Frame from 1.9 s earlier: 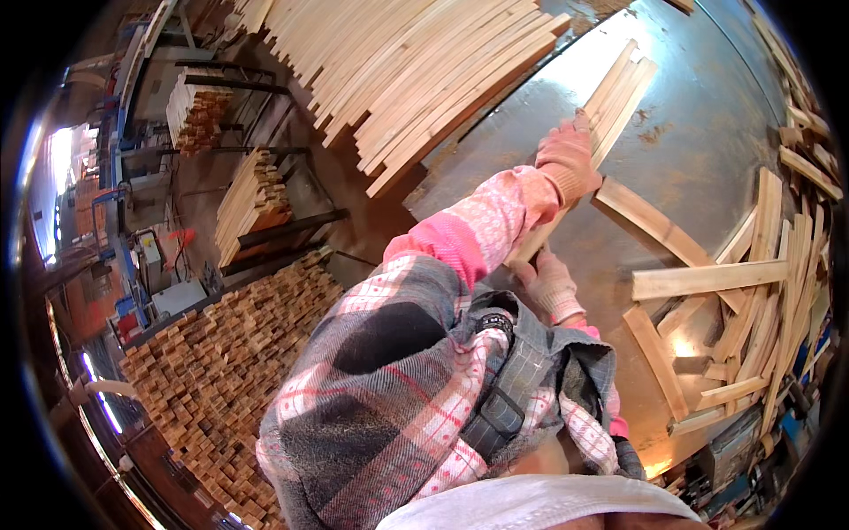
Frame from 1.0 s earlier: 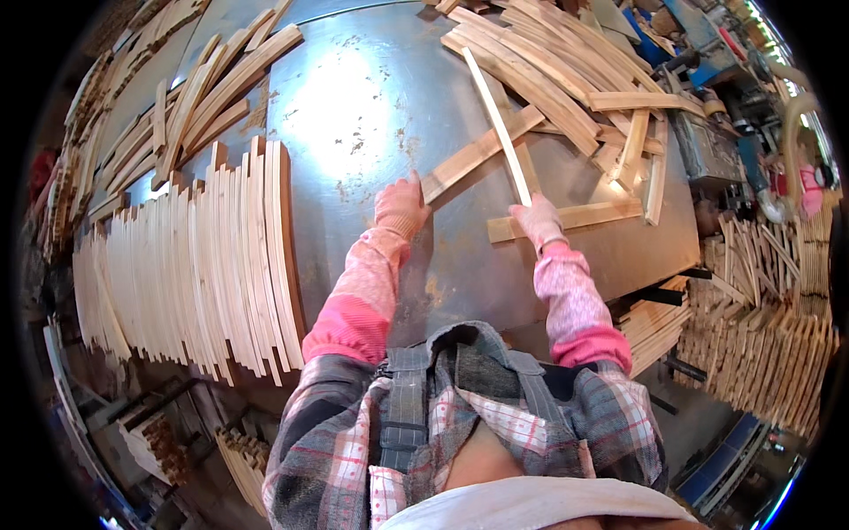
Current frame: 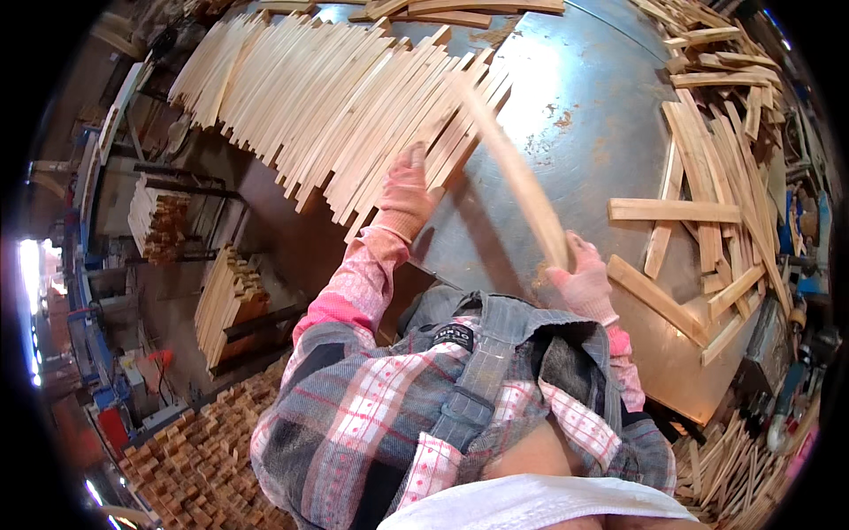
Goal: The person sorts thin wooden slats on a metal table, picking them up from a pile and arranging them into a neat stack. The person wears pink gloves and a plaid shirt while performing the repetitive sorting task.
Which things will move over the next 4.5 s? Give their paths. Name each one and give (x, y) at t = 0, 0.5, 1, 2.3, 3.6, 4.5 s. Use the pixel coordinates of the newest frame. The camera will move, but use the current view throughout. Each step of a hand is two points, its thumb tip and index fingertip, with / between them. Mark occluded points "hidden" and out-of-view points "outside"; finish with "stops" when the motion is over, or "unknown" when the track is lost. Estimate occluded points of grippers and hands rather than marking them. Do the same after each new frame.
long curved wooden slat: (513, 167) (416, 82) hidden (322, 122) stops
short flat wooden slat: (657, 299) (657, 299) (646, 303) (546, 187) (522, 191) (495, 169)
broad wooden slat: (674, 211) (674, 211) (674, 211) (551, 170) (518, 181) (492, 159)
pale knotted wooden slat: (666, 205) (665, 212) (664, 216) (664, 216) (664, 216) (513, 169)
wide curved wooden slat: hidden hidden hidden (682, 122) (677, 182) (608, 147)
left hand: (442, 187)/(420, 144) (342, 152)/(340, 135) (591, 164)/(596, 138) (524, 236)/(513, 197) (529, 215)/(507, 176) (502, 212)/(473, 174)
right hand: (552, 271)/(568, 234) (644, 269)/(658, 268) (648, 297)/(648, 295) (687, 259)/(692, 252) (611, 225)/(621, 217) (603, 162)/(608, 150)

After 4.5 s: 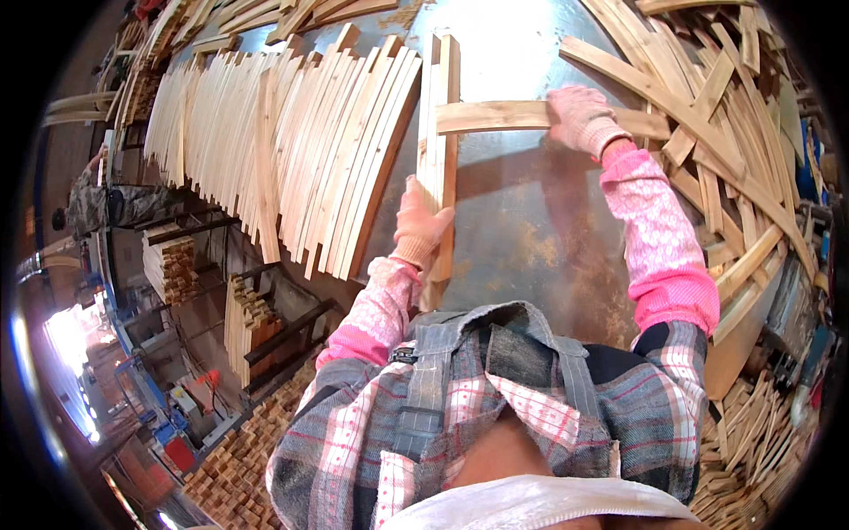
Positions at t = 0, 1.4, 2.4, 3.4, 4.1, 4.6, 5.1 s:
short flat wooden slat: (435, 166) (429, 112) (429, 112) hidden hidden hidden hidden
broad wooden slat: (426, 159) (420, 102) (420, 102) hidden hidden hidden hidden
pale knotted wooden slat: (448, 166) (443, 120) hidden hidden hidden hidden hidden
small bunch of wooden slats: hidden (645, 67) (490, 87) (473, 168) (460, 166) (432, 185) (432, 185)
pale flat wooden slat: hidden (609, 12) (605, 3) (494, 171) (471, 164) (443, 189) (443, 191)
pale flat wooden slat: hidden (582, 29) (582, 29) (582, 29) (552, 79) (451, 196) (453, 199)
left hand: (448, 215)/(410, 181) (553, 112)/(542, 95) (497, 125)/(475, 112) (497, 191)/(456, 163) (473, 223)/(434, 184) (443, 218)/(435, 179) (439, 216)/(433, 176)
right hand: (554, 131)/(559, 113) (622, 129)/(648, 130) (586, 49)/(628, 41) (491, 222)/(494, 199) (555, 159)/(569, 142) (495, 253)/(520, 219) (559, 268)/(606, 245)

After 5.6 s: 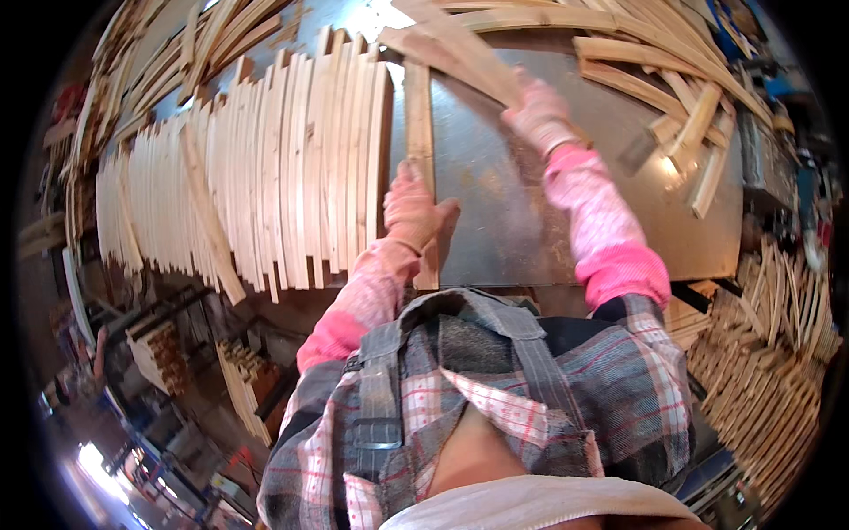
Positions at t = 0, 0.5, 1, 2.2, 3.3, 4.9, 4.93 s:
broad wooden slat: (464, 50) (496, 160) (399, 150) (400, 130) hidden hidden hidden
tan wooden slat: (421, 166) (389, 171) (366, 155) (371, 133) hidden hidden hidden
curved tan wooden slat: (451, 64) (481, 163) (388, 152) (385, 131) hidden hidden hidden
curved pale wooden slat: hidden outside outside outside (405, 156) hidden hidden
long tan wooden slat: hidden (522, 6) (522, 6) outside (405, 134) hidden hidden
left hand: (445, 202)/(411, 161) (403, 185)/(389, 168) (392, 174)/(373, 155) (393, 17)/(378, 14) (344, 121)/(327, 115) (455, 188)/(461, 173) (464, 200)/(467, 182)
right hand: (510, 110)/(520, 66) (494, 202)/(493, 188) (395, 205)/(413, 195) (525, 44)/(520, 35) (412, 157)/(431, 160) (590, 167)/(566, 130) (587, 167)/(565, 131)

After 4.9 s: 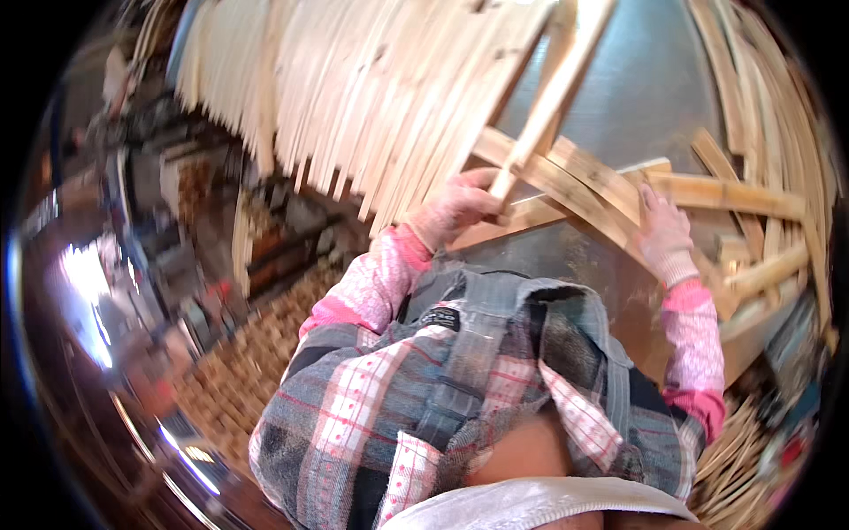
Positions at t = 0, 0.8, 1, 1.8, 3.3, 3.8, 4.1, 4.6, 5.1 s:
narrow pale wooden slat: (553, 93) (467, 148) (467, 148) (467, 148) (467, 148) hidden hidden hidden hidden
bunch of curved wooden slats: (600, 195) (638, 165) (599, 164) (661, 220) (599, 185) (590, 105) (586, 113) (568, 121) (498, 162)
flat tan wooden slat: (520, 217) (520, 217) (518, 220) (597, 213) (579, 190) hidden hidden hidden hidden
knotted wooden slat: hidden (526, 94) (526, 94) (526, 94) (528, 123) (427, 116) stops
left hand: (501, 204)/(517, 184) (569, 295)/(578, 250) (527, 234)/(530, 196) (586, 248)/(585, 219) (521, 205)/(510, 176) (427, 224)/(436, 220) (494, 209)/(477, 189) (513, 185)/(503, 151) (434, 208)/(421, 173)
right hand: (643, 230)/(644, 183) (615, 206)/(637, 184) (608, 220)/(640, 164) (652, 213)/(668, 200) (581, 186)/(615, 169) (581, 130)/(613, 117) (566, 132)/(618, 114) (548, 147)/(595, 133) (498, 160)/(557, 137)

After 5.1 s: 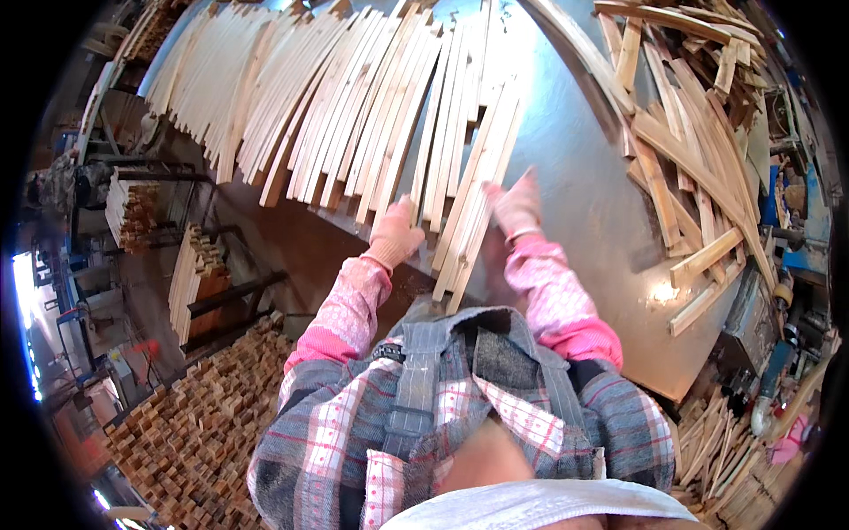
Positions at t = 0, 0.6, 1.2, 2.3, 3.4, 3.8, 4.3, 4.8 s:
wide curved brown slat: (407, 132) (323, 101) outside hidden hidden hidden hidden hidden
slim curved wooden slat: hidden hidden (553, 152) (539, 197) (509, 187) (513, 187) (484, 173) (554, 225)
left hand: (418, 231)/(405, 198) (213, 186)/(231, 155) (472, 55)/(463, 46) (490, 53)/(485, 34) (489, 31)/(479, 10) (507, 47)/(497, 44) (485, 109)/(488, 86) (537, 70)/(538, 67)
right hand: (485, 187)/(532, 172) (508, 182)/(545, 156) (534, 235)/(548, 216) (510, 229)/(514, 228) (488, 213)/(488, 211) (484, 219)/(490, 214) (456, 194)/(468, 195) (528, 227)/(536, 225)

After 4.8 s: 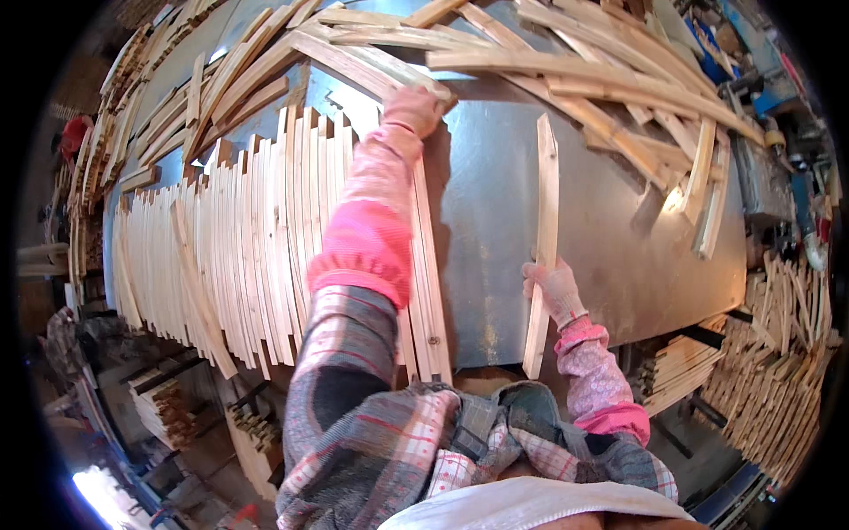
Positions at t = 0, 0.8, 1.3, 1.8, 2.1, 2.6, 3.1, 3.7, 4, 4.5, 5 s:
slim curved wooden slat: (545, 245) (553, 236) (552, 238) (560, 247) (561, 242) (561, 245) (582, 248) (651, 339) (679, 326) (681, 375) hidden
broad tan wooden slat: (411, 73) (400, 67) (402, 62) (460, 112) (460, 112) (460, 112) (460, 112) hidden hidden hidden hidden
wide pale wooden slat: hidden hidden (404, 36) (399, 35) (409, 75) (372, 70) outside (681, 245) (724, 234) (736, 214) (736, 214)
left hand: (433, 102)/(432, 96) (421, 71)/(421, 69) (434, 89)/(443, 82) (454, 58)/(461, 47) (427, 64)/(423, 66) (393, 59)/(387, 57) outside (690, 266)/(690, 263) (717, 293)/(713, 290) (684, 336)/(678, 322) (638, 340)/(631, 322)
right hand: (524, 265)/(528, 254) (530, 280)/(536, 266) (530, 278)/(537, 266) (535, 276)/(540, 265) (536, 275)/(539, 266) (534, 273)/(534, 266) (563, 264)/(563, 262) (659, 334)/(668, 323) (659, 350)/(678, 339) (675, 377)/(675, 378) (674, 366)/(677, 369)

